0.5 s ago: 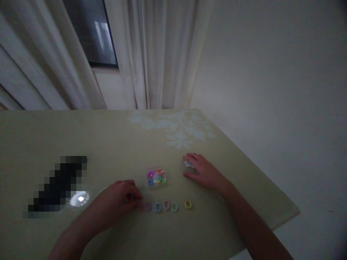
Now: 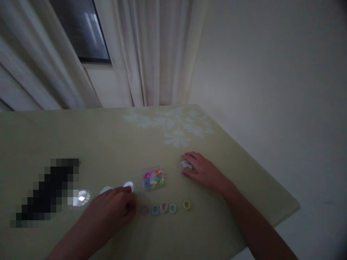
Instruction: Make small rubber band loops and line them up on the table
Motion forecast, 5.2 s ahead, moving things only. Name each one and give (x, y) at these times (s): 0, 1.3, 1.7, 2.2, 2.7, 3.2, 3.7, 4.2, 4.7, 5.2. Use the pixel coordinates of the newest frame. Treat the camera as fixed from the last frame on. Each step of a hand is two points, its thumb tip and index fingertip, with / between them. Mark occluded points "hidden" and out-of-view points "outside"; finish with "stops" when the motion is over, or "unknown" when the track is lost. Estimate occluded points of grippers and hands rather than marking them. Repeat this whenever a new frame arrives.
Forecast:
purple hair band: (145, 210) (145, 210) (145, 210) (145, 187) (145, 169) (136, 163) (139, 167) (140, 169) (141, 167) (148, 172)
left hand: (129, 207)/(131, 214) (146, 171)/(143, 173) (143, 200)/(144, 209) (141, 206)/(142, 210) (144, 166)/(141, 169) (137, 162)/(136, 164) (139, 164)/(138, 167) (140, 165)/(139, 168) (143, 166)/(142, 168) (147, 170)/(147, 173)
right hand: (183, 171)/(180, 158) (180, 171)/(178, 160) (180, 172)/(179, 160) (180, 171)/(179, 159) (181, 171)/(179, 160) (164, 172)/(162, 170) (145, 174)/(148, 173) (145, 173)/(145, 173) (159, 169)/(158, 170) (159, 168)/(159, 168)

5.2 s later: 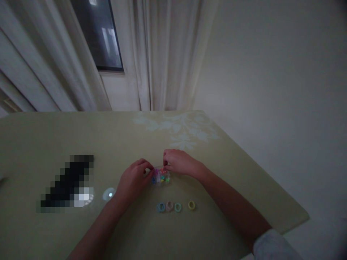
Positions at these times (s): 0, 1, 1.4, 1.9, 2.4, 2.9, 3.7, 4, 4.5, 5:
blue hair band: (161, 207) (162, 206) (155, 209) (154, 206) (154, 177) (155, 177) hidden hidden hidden hidden
left hand: (154, 170)/(154, 173) (159, 204)/(165, 211) (150, 207)/(156, 216) (147, 205)/(155, 208) (153, 179)/(155, 177) (152, 176)/(156, 176) (154, 178)/(160, 178) (154, 178)/(157, 180) (162, 188)/(166, 191) (160, 203)/(167, 213)
right hand: (165, 169)/(165, 169) (168, 202)/(168, 198) (169, 202)/(169, 199) (170, 191)/(170, 190) (171, 192)/(170, 191) (170, 193)/(170, 192) (174, 195)/(173, 194) (176, 205)/(176, 204) stops

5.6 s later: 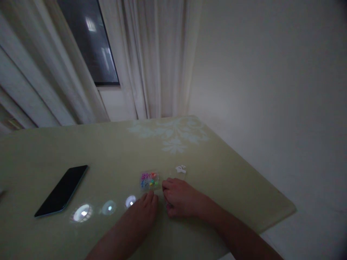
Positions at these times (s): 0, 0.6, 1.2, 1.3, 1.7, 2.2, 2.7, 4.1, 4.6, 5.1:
light pink hair band: (153, 207) (146, 203) (156, 184) (159, 185) (158, 188) (160, 193) (158, 193) (157, 189) (162, 186) (160, 175)
left hand: (145, 212)/(157, 203) (144, 198)/(144, 205) (158, 184)/(158, 183) (158, 185)/(158, 184) (157, 189)/(159, 190) (160, 193)/(161, 196) (158, 191)/(157, 195) (157, 190)/(159, 188) (157, 187)/(158, 183) (148, 188)/(149, 169)
right hand: (166, 210)/(167, 203) (167, 209)/(168, 205) (162, 196)/(162, 197) (160, 189)/(162, 194) (162, 193)/(163, 197) (162, 190)/(167, 201) (165, 194)/(166, 200) (156, 197)/(158, 189) (166, 188)/(166, 188) (162, 177)/(163, 176)

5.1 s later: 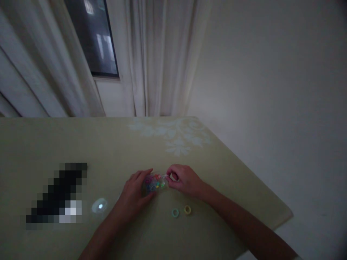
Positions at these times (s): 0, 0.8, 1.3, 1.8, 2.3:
light pink hair band: (165, 177) (158, 175) (162, 177) (162, 177) hidden
mint green hair band: (175, 212) (175, 212) (175, 212) (174, 215) (163, 183)
right hand: (167, 180)/(168, 179) (160, 179)/(163, 178) (171, 192)/(170, 190) (176, 213)/(177, 207) (163, 188)/(166, 182)

